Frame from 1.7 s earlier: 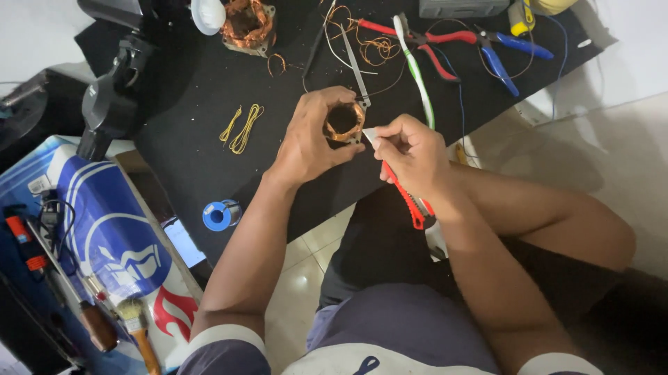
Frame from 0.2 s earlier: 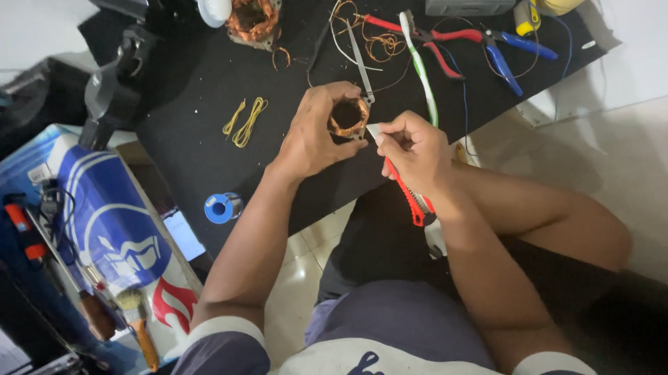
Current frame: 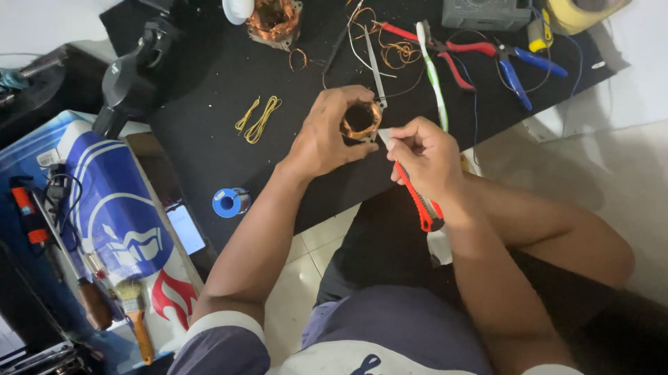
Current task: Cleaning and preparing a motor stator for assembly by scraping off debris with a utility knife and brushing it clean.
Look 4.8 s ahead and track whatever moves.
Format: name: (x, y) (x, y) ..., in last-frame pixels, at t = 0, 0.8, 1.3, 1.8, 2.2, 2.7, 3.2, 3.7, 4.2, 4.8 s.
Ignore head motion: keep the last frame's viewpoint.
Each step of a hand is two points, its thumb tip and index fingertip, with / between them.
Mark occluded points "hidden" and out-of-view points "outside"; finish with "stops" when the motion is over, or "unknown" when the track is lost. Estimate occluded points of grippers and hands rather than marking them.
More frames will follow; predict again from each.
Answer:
left hand: (376, 148)/(369, 95) (377, 150)/(369, 99) (375, 150)/(369, 98) (374, 149)/(371, 97) (375, 148)/(372, 97) (370, 147)/(371, 98) (355, 141)/(366, 90) stops
right hand: (394, 148)/(389, 141) (393, 147)/(387, 140) (394, 148)/(388, 142) (393, 147)/(387, 141) (393, 143)/(387, 138) (393, 143)/(388, 137) (398, 137)/(402, 131) stops

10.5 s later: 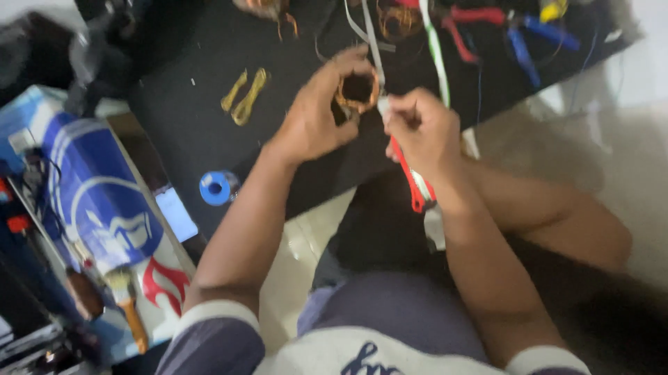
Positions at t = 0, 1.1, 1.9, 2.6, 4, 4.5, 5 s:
copper-wound motor stator: (357, 91) (355, 88) (354, 86) (356, 87) (362, 88) (354, 103) (367, 76)
red utility knife: (408, 158) (405, 154) (405, 152) (405, 153) (413, 157) (411, 161) (430, 122)
left hand: (351, 119)/(364, 65) (351, 120)/(363, 67) (352, 121)/(364, 65) (353, 121)/(365, 66) (356, 121)/(370, 66) (355, 128)/(366, 85) (367, 110)/(372, 58)
right hand: (388, 115)/(391, 108) (388, 112)/(390, 105) (387, 111)/(390, 104) (388, 113)/(390, 106) (392, 118)/(392, 111) (397, 123)/(399, 112) (425, 76)/(419, 106)

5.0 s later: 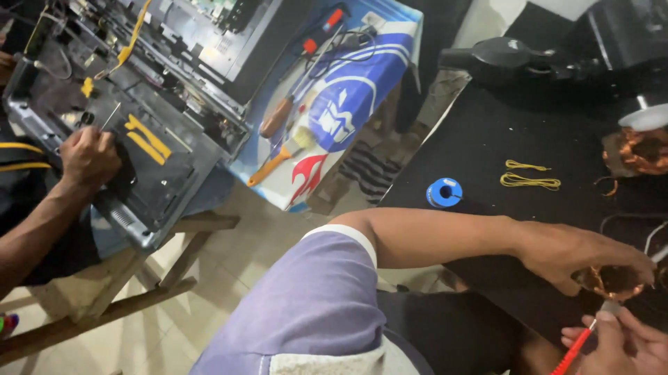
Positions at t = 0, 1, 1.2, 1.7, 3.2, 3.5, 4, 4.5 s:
red utility knife: (582, 343) (599, 369) (596, 367) (601, 367) (596, 363) (599, 362) stops
right hand: (622, 315)/(587, 323) (625, 329)/(640, 327) (624, 329)/(639, 325) (632, 329)/(647, 328) (613, 325)/(624, 322) stops

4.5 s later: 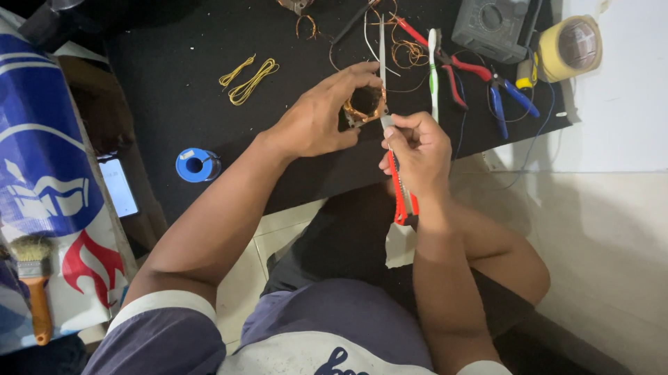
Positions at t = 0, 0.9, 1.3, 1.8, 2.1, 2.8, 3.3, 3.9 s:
copper-wound motor stator: (364, 103) (366, 98) (371, 97) (369, 96) (370, 93) stops
left hand: (348, 134)/(375, 80) (365, 133)/(367, 60) (364, 130)/(385, 69) (361, 129)/(386, 67) (362, 127)/(388, 64) (357, 125)/(393, 66) (356, 127)/(388, 60) (359, 124)/(378, 53)

